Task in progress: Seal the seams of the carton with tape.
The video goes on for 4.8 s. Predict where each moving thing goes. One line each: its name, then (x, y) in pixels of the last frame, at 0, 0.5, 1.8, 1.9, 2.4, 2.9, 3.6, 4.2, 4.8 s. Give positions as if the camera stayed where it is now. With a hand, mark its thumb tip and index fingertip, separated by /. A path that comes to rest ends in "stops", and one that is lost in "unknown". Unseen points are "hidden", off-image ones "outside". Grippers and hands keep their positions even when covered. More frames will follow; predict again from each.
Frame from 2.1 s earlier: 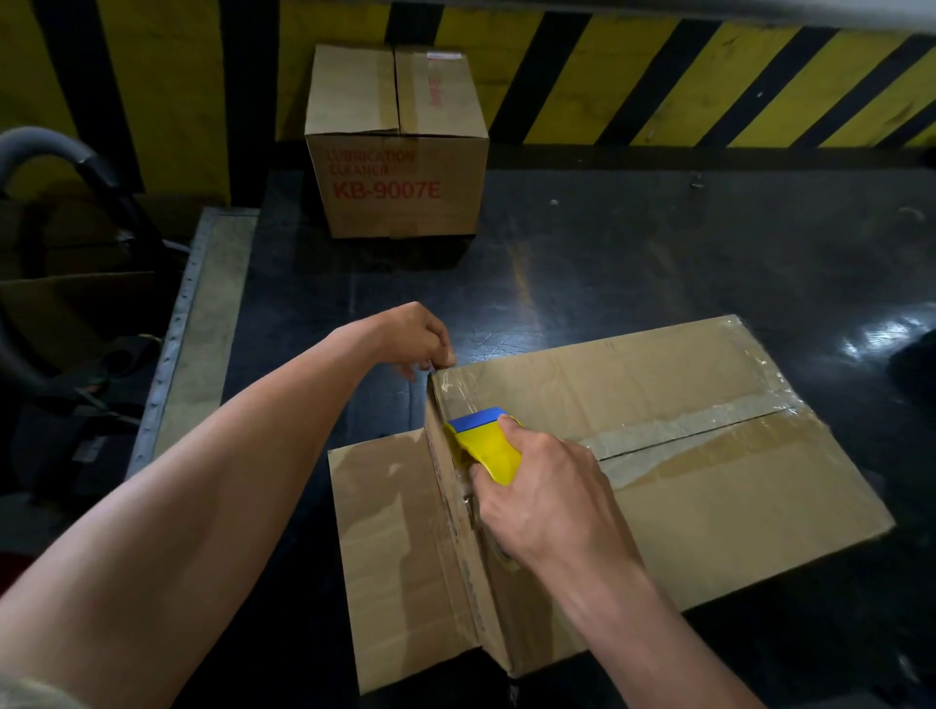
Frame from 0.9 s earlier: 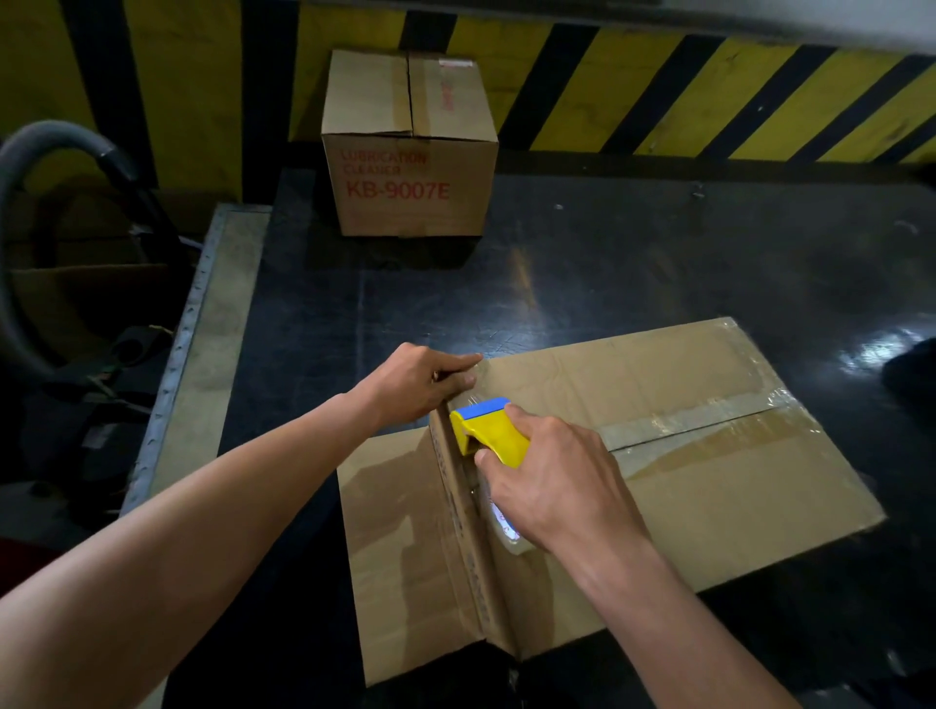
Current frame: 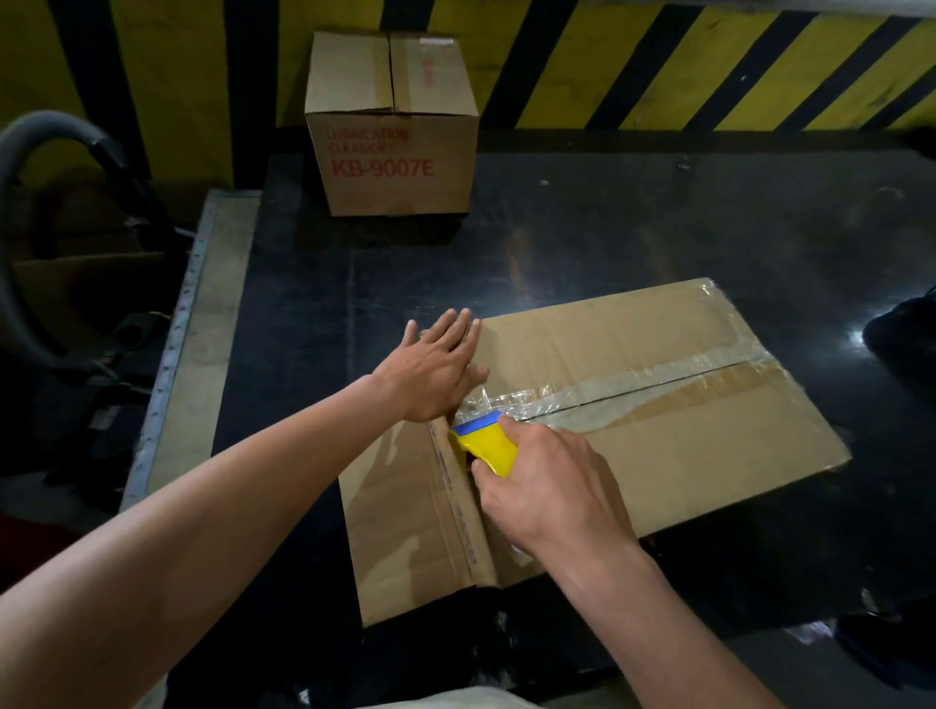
yellow and blue tape dispenser: (494, 456) (517, 503) (549, 572) (552, 575) (550, 593) (564, 674) (581, 692) outside (578, 686)
left hand: (482, 364)/(474, 320) (482, 366)/(475, 319) (509, 401)/(477, 337) (510, 404)/(474, 338) (520, 438)/(483, 372) (521, 441)/(486, 373) (554, 486)/(515, 404) stops
right hand: (477, 449)/(500, 408) (501, 501)/(524, 431) (539, 575)/(545, 506) (539, 580)/(547, 505) (534, 599)/(552, 516) (548, 687)/(567, 585) (553, 708)/(586, 597) outside/(579, 632) (545, 623)/(578, 638)

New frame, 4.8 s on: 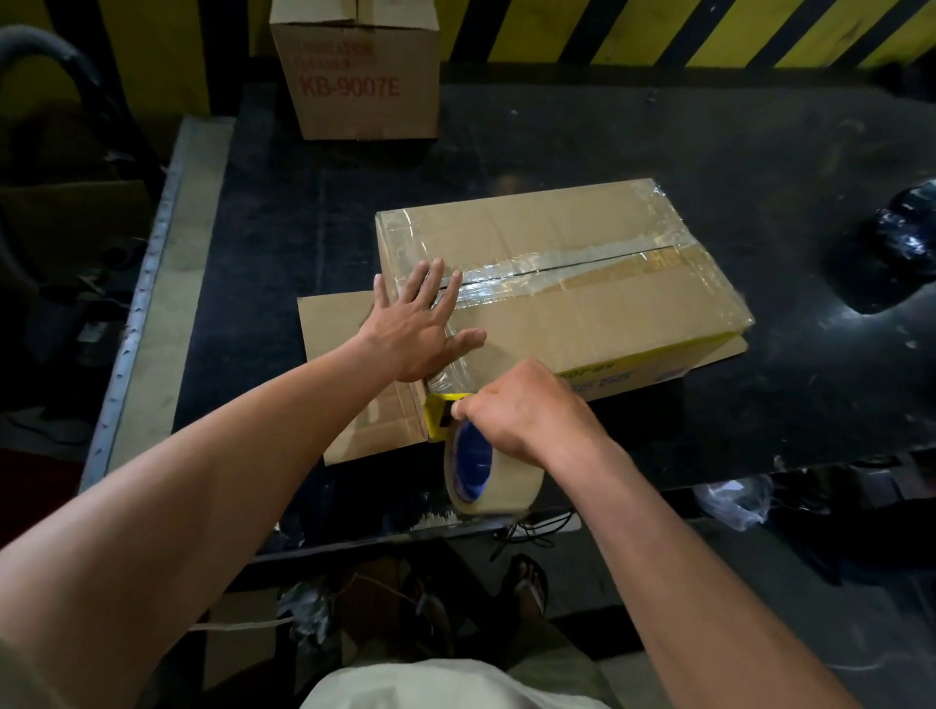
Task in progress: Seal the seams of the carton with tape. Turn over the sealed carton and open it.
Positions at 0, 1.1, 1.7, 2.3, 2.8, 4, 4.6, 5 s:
large brown Glodway carton: (544, 304) (544, 304) (544, 304) (544, 304) (544, 304) (542, 299) (543, 267) (539, 174)
yellow and blue tape dispenser: (483, 453) (546, 450) (792, 373) (791, 368) stops
left hand: (484, 331)/(457, 271) (451, 326)/(435, 266) (670, 298)/(660, 269) (720, 319)/(690, 268) (718, 318)/(689, 268) (469, 292)/(412, 259) (468, 261)/(371, 265) (410, 228)/(301, 146)
right hand: (457, 405)/(486, 423) (516, 415)/(530, 381) (781, 344)/(795, 320) (769, 391)/(795, 355) (770, 386)/(783, 352) (632, 270)/(660, 253) (638, 246)/(672, 243) (650, 195)/(705, 166)

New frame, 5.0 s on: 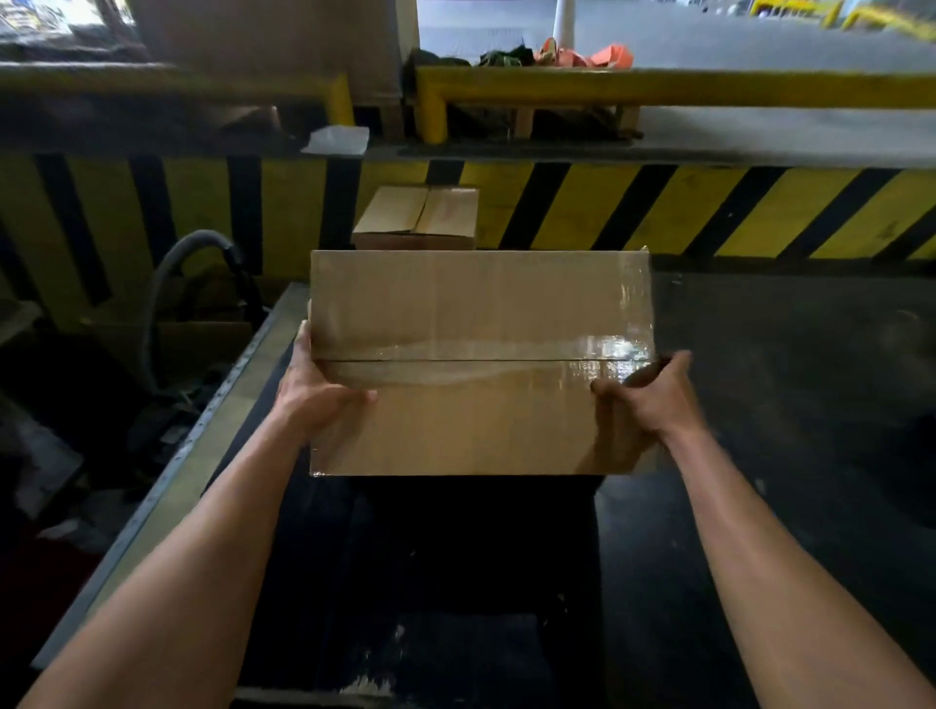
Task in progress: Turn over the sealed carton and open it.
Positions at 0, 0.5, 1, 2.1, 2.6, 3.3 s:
large brown Glodway carton: (481, 363) (473, 342) (473, 327) (470, 387) (478, 379) (475, 377)
left hand: (377, 394)/(314, 329) (285, 253)/(277, 308) (270, 253)/(284, 296) (372, 416)/(322, 361) (378, 439)/(343, 423) (378, 449)/(354, 426)
right hand: (594, 384)/(653, 361) (692, 278)/(638, 300) (642, 303)/(648, 295) (591, 420)/(620, 378) (587, 435)/(615, 419) (581, 441)/(610, 430)

